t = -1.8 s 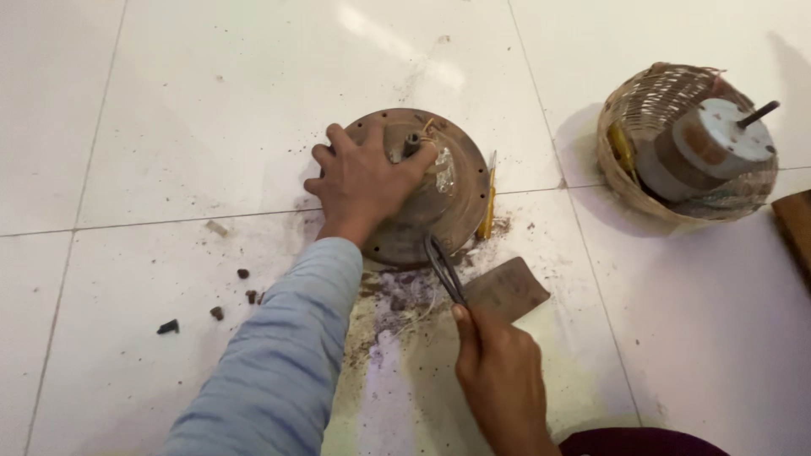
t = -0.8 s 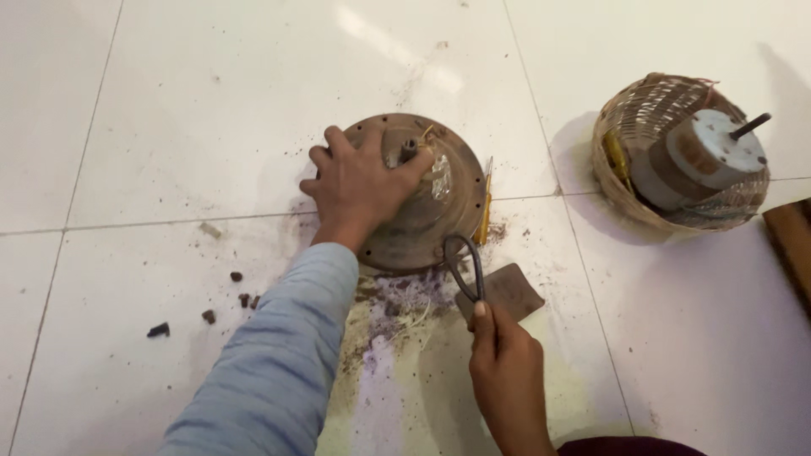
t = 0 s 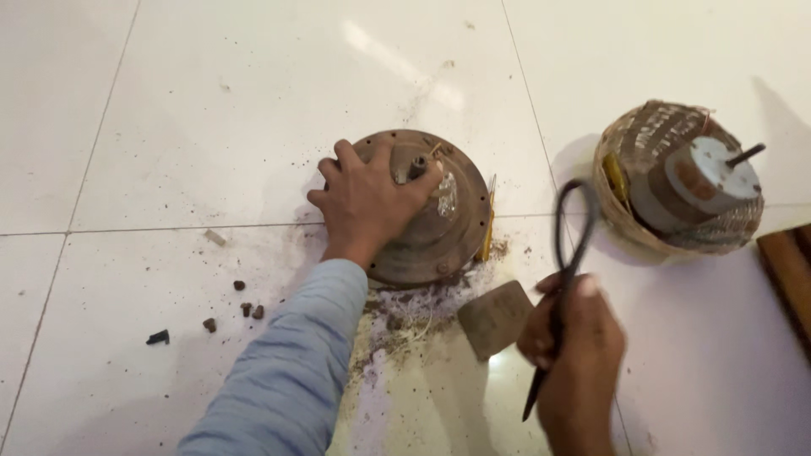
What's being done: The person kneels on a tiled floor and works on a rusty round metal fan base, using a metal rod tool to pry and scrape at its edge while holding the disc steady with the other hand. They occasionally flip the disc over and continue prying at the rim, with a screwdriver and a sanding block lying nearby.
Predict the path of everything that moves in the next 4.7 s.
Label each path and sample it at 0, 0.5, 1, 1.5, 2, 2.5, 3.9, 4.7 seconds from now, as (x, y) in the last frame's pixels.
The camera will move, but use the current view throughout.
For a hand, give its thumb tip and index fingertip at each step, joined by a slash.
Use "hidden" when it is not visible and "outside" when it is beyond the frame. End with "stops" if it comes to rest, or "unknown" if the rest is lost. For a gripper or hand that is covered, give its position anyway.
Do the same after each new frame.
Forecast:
metal rod tool with loop handle: (561, 291) (588, 229) (547, 238) (501, 236) (498, 240) (490, 240) (508, 255) (509, 227)
left hand: (438, 172)/(387, 143) (441, 173)/(389, 146) (444, 171)/(387, 145) (445, 169)/(388, 146) (452, 169)/(390, 142) (457, 169)/(392, 143) stops
right hand: (586, 280)/(541, 293) (724, 98)/(645, 169) (626, 89)/(635, 187) (554, 111)/(522, 180) (607, 125)/(547, 215) (571, 132)/(536, 208) (582, 146)/(559, 229) (597, 116)/(560, 190)

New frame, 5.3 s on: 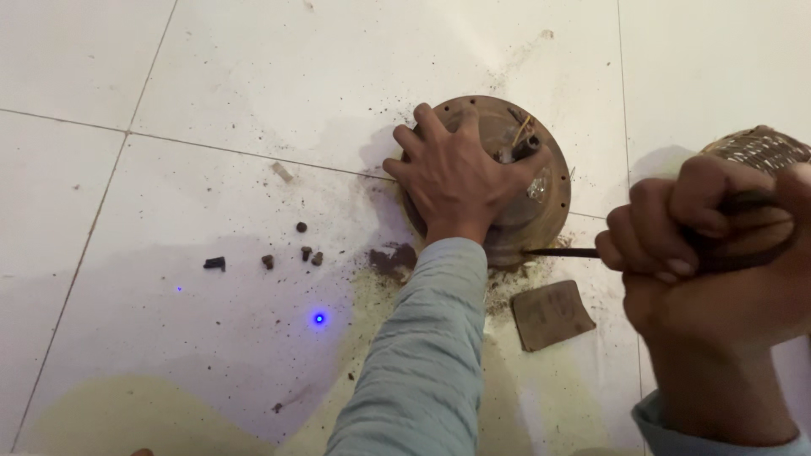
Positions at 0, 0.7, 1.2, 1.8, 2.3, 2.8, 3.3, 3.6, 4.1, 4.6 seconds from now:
metal rod tool with loop handle: (627, 253) (635, 252) (639, 239) (638, 254) (606, 265) (622, 263) (663, 263) (645, 272) (659, 297) (640, 295)
left hand: (540, 154)/(464, 114) (529, 149)/(453, 111) (524, 150)/(452, 112) (520, 157)/(451, 115) (525, 166)/(451, 122) (525, 160)/(447, 115) (516, 155)/(443, 115) stops
right hand: outside/(725, 253) outside/(730, 247) (751, 153)/(682, 214) (794, 170)/(716, 234) (703, 200)/(665, 282) (748, 172)/(699, 256) outside/(772, 252) outside/(717, 269) outside/(745, 306) (799, 256)/(718, 307)

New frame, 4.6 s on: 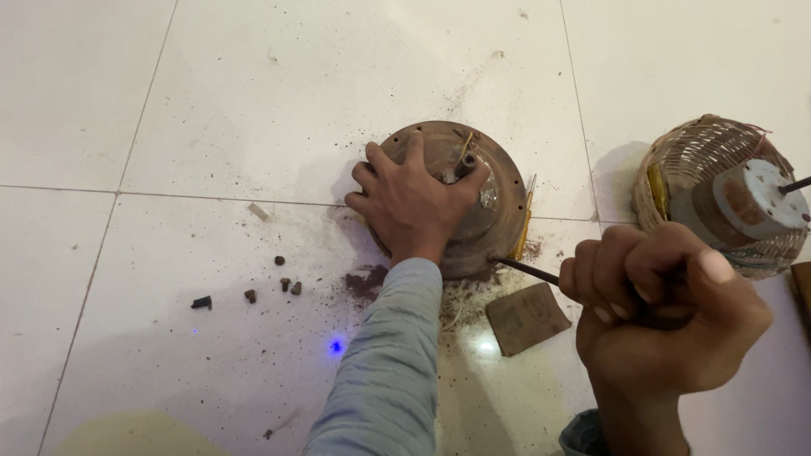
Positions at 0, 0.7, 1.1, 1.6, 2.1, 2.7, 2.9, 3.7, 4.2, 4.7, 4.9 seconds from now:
metal rod tool with loop handle: (585, 290) (570, 273) (577, 270) (600, 248) (564, 287) (576, 280) (582, 289) (552, 245) (565, 260) (585, 253) (574, 247)
left hand: (482, 168)/(414, 138) (488, 165)/(412, 134) (498, 166)/(418, 139) (492, 167)/(416, 144) (485, 164)/(409, 139) (486, 162)/(411, 132) (484, 162)/(409, 135) (489, 168)/(414, 143) (487, 168)/(411, 144) (485, 166)/(409, 143) (473, 160)/(401, 137)
right hand: (712, 238)/(659, 294) (694, 207)/(611, 271) (701, 239)/(649, 279) (788, 157)/(702, 244) (670, 260)/(610, 307) (680, 229)/(627, 288) (698, 256)/(648, 304) (625, 153)/(603, 235) (648, 201)/(630, 267) (722, 174)/(656, 257) (680, 161)/(623, 244)

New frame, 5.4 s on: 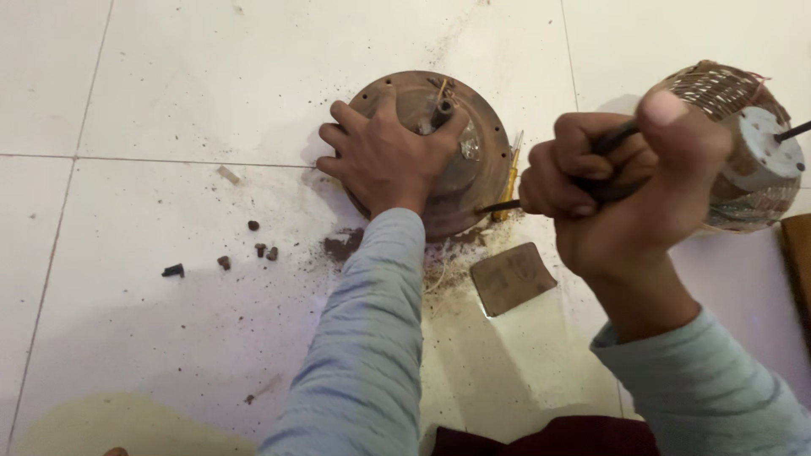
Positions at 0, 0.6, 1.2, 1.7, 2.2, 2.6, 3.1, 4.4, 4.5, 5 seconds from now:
metal rod tool with loop handle: (555, 196) (570, 192) (556, 193) (550, 190) (557, 185) (586, 203) (604, 220) (503, 271) (539, 269) (525, 272)
left hand: (456, 117)/(386, 100) (459, 119)/(387, 100) (472, 108)/(396, 73) (468, 117)/(398, 84) (482, 117)/(403, 88) (484, 118)/(408, 91) (476, 111)/(406, 87) (457, 107)/(396, 81) stops
right hand: (663, 80)/(611, 178) (678, 96)/(640, 186) (696, 89)/(630, 181) (690, 134)/(586, 202) (665, 81)/(598, 148) (741, 106)/(674, 199) (796, 179)/(697, 214) (507, 264)/(490, 281) (545, 256)/(520, 272) (526, 259)/(506, 279)

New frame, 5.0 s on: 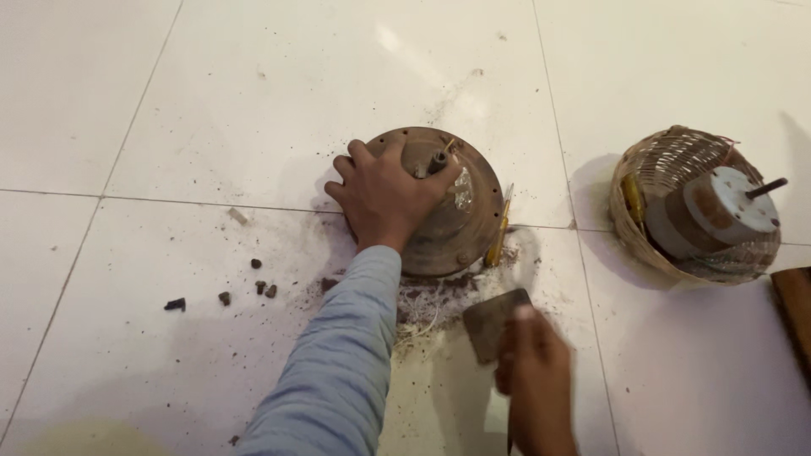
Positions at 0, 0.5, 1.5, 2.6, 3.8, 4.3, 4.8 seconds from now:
metal rod tool with loop handle: (521, 323) (498, 322) (525, 324) (496, 323) (451, 353) (492, 332) (476, 329)
right hand: (522, 310)/(502, 330) (499, 315)/(485, 332) (519, 325)/(504, 321) (500, 315)/(486, 328) (447, 354)/(453, 336) (485, 338)/(492, 313) (475, 343)/(479, 322)

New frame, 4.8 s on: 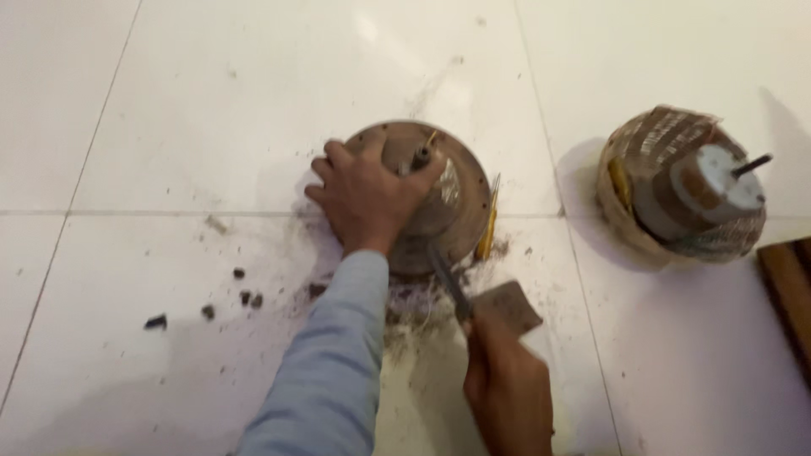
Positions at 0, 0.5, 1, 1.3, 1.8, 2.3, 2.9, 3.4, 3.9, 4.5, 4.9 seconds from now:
rusty round metal fan base: (409, 200) (410, 198) (406, 201) (406, 203) (407, 203) (405, 202) (395, 206) stops
metal rod tool with loop handle: (469, 322) (471, 322) (466, 328) (462, 321) (522, 316) (491, 314) (483, 306) (489, 302) (507, 297) (508, 296) (501, 317)
left hand: (437, 161)/(380, 137) (436, 162)/(378, 139) (436, 165)/(378, 141) (432, 165)/(379, 140) (432, 167)/(377, 140) (427, 162)/(366, 142) (420, 166)/(338, 158) (418, 165)/(336, 160) (419, 164)/(337, 159) (416, 164)/(333, 158) (395, 200)/(331, 161)
right hand: (468, 336)/(471, 314) (462, 334)/(464, 324) (459, 336)/(462, 320) (459, 333)/(462, 333) (524, 304)/(496, 328) (504, 300)/(477, 316) (492, 284)/(476, 311) (497, 283)/(476, 310) (511, 288)/(484, 307) (513, 288)/(482, 303) (505, 291)/(481, 309)

